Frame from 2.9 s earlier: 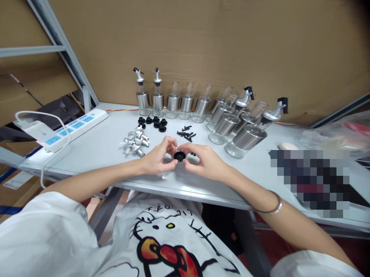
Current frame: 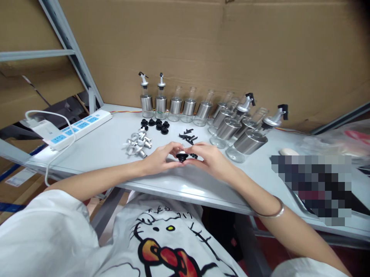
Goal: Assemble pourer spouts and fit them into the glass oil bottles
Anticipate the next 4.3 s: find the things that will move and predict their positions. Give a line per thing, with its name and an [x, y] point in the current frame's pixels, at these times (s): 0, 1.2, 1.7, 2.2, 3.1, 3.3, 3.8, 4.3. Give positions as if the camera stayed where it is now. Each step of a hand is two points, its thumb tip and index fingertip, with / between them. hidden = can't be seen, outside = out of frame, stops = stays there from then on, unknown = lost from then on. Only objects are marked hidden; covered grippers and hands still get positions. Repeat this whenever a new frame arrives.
black plastic spout lever: hidden [196, 137] [189, 140] [186, 142] [186, 147] [185, 147] [188, 147] [184, 144]
right hand: [184, 160]/[183, 157] [200, 139]/[198, 140] [196, 144]/[190, 145] [192, 147]/[187, 145] [182, 163]/[192, 161] [183, 160]/[192, 160] [184, 160]/[194, 162] [182, 167]/[179, 148]

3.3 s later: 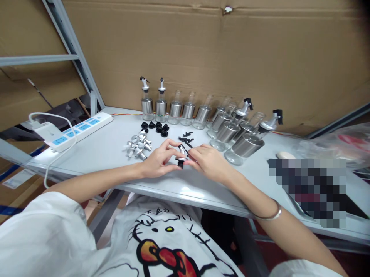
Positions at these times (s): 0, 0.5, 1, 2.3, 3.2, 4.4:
silver pourer spout with black stopper: [181, 159] [182, 158] [182, 159] [183, 166] [196, 145] [213, 133]
black plastic spout lever: [184, 149] [187, 149] [183, 147] [191, 153] hidden [222, 119]
glass oil bottle with steel sleeve: [175, 110] [175, 110] [175, 110] [175, 110] [175, 109] [186, 165]
left hand: [181, 169]/[184, 158] [180, 166]/[185, 159] [181, 166]/[185, 158] [183, 172]/[188, 156] [181, 100]/[179, 87] [196, 152]/[198, 136]
right hand: [183, 162]/[191, 162] [183, 162]/[193, 165] [181, 169]/[179, 150] [181, 174]/[176, 167] [193, 150]/[189, 140] [211, 144]/[210, 125]

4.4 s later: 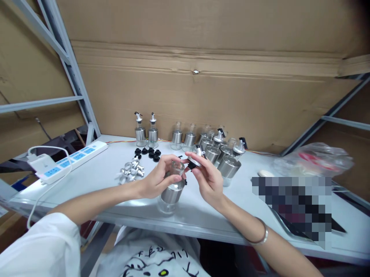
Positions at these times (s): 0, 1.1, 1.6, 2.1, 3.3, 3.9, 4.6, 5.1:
silver pourer spout with black stopper: [194, 160] [174, 165] [179, 162] [178, 162] [179, 162] [194, 152] [171, 121] [167, 121]
black plastic spout lever: [199, 148] [178, 155] [184, 150] [182, 150] [182, 151] [200, 143] [173, 115] [169, 117]
glass oil bottle with steel sleeve: [172, 190] [173, 194] [172, 199] [172, 198] [176, 195] [182, 168] [167, 137] [165, 138]
left hand: [180, 177]/[180, 163] [176, 220]/[190, 183] [174, 228]/[180, 210] [176, 225]/[182, 210] [175, 214]/[188, 190] [190, 179]/[189, 160] [171, 136]/[168, 129] [167, 137]/[166, 130]
right hand: [193, 169]/[190, 154] [180, 180]/[172, 167] [178, 183]/[180, 163] [177, 183]/[180, 158] [181, 173]/[179, 162] [192, 167]/[197, 153] [191, 163]/[189, 153] [175, 180]/[168, 174]

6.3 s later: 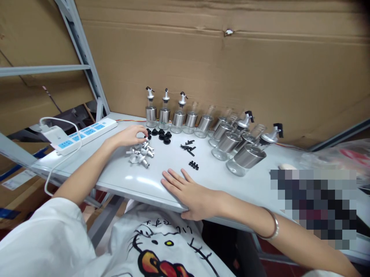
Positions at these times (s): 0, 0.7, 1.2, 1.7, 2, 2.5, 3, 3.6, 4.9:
silver pourer spout body: [145, 142] [144, 127] [186, 152] [187, 164] [189, 166] [188, 166] [188, 166] [188, 165] [186, 168]
left hand: [147, 139]/[147, 139] [148, 133]/[144, 134] [184, 157]/[179, 157] [185, 177]/[178, 159] [189, 186]/[195, 168] [190, 183]/[193, 173] [188, 182]/[192, 172] [189, 180]/[192, 169] [189, 185]/[192, 173]
right hand: [185, 217]/[161, 181] [183, 220]/[161, 181] [190, 157]/[191, 155] [195, 163]/[190, 161] [195, 161]/[191, 162] [193, 162]/[189, 161] [191, 162]/[183, 158] [192, 159]/[186, 157] [206, 160]/[191, 160]

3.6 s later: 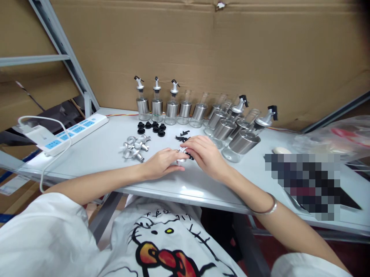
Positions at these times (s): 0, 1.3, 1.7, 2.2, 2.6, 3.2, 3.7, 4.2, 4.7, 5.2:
silver pourer spout body: [182, 155] [181, 159] [181, 160] [181, 158] [182, 158] [182, 158] [182, 158] [181, 158] [174, 151] [180, 159]
left hand: [184, 170]/[187, 159] [185, 175]/[187, 164] [185, 175]/[187, 163] [184, 174]/[187, 163] [184, 174]/[187, 164] [184, 174]/[187, 163] [184, 174]/[187, 164] [185, 174]/[188, 164] [178, 159]/[181, 148] [183, 175]/[187, 165]
right hand: [186, 150]/[180, 148] [201, 149]/[187, 150] [199, 149]/[185, 151] [185, 149]/[180, 139] [184, 151]/[178, 139] [181, 154]/[177, 146] [182, 154]/[174, 151] [180, 159]/[178, 162] [179, 165]/[174, 166] [180, 165]/[179, 166]

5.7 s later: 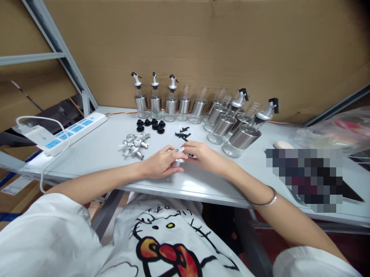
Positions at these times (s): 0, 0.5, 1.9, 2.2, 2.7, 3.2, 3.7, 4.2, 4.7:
right hand: [184, 155]/[181, 159] [190, 143]/[184, 141] [188, 147]/[188, 139] [187, 148]/[187, 139] [185, 149]/[185, 141] [185, 147]/[181, 142] [188, 148]/[182, 148] [188, 148]/[183, 151] [187, 150]/[185, 154]

